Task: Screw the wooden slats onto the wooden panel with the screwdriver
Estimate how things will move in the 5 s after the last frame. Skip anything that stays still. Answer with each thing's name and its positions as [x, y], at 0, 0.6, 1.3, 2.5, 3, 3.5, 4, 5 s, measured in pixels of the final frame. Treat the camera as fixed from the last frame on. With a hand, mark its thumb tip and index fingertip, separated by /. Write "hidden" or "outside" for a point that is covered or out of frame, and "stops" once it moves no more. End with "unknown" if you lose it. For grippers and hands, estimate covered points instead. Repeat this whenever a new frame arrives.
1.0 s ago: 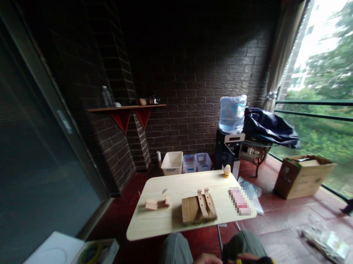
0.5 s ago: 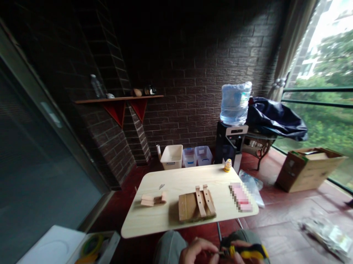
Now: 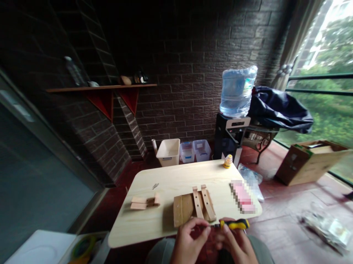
yellow and black screwdriver: [233, 224] [212, 188] [217, 192] [212, 189] [211, 190] [217, 194] [216, 198] [221, 213]
wooden panel: [192, 209] [192, 209] [192, 209] [192, 209] [192, 209] [192, 209] [194, 213] [195, 221]
wooden slat with holes: [197, 203] [197, 203] [197, 203] [199, 208] [199, 211] [198, 208] [198, 208] [200, 219]
wooden slat with holes: [208, 202] [208, 202] [208, 202] [208, 202] [208, 202] [208, 202] [207, 206] [210, 213]
left hand: [208, 227]/[208, 228] [197, 193]/[199, 195] [201, 200]/[203, 198] [195, 203]/[196, 198] [195, 203]/[196, 199] [195, 203]/[194, 200] [196, 204]/[194, 201] [197, 214]/[196, 211]
right hand: [224, 229]/[220, 224] [204, 190]/[203, 191] [207, 195]/[207, 197] [202, 191]/[204, 194] [201, 194]/[202, 195] [206, 197]/[207, 198] [206, 200]/[207, 204] [209, 215]/[210, 215]

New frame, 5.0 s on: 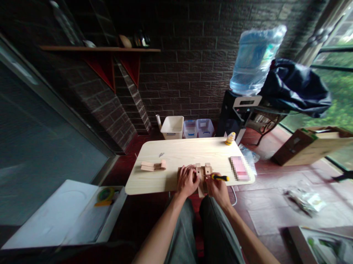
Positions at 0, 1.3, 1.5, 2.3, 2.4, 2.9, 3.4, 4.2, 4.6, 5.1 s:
yellow and black screwdriver: [220, 177] [235, 186] [235, 185] [231, 185] [231, 185] [230, 186] [229, 185] [229, 184] [224, 172] [209, 165]
right hand: [209, 178]/[209, 178] [223, 182]/[223, 182] [223, 182]/[222, 182] [217, 183]/[218, 182] [218, 183]/[219, 182] [217, 182]/[218, 182] [216, 182]/[216, 182] [216, 183]/[216, 182] [213, 172]/[214, 173] [202, 170]/[202, 170]

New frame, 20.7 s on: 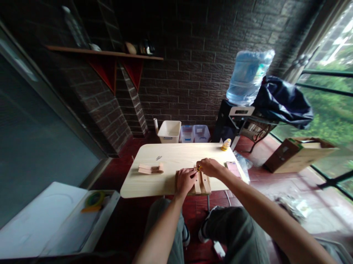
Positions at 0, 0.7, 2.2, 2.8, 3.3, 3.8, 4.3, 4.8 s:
yellow and black screwdriver: [199, 167] [197, 166] [197, 167] [196, 165] [201, 163] [204, 165] [204, 163] [207, 168]

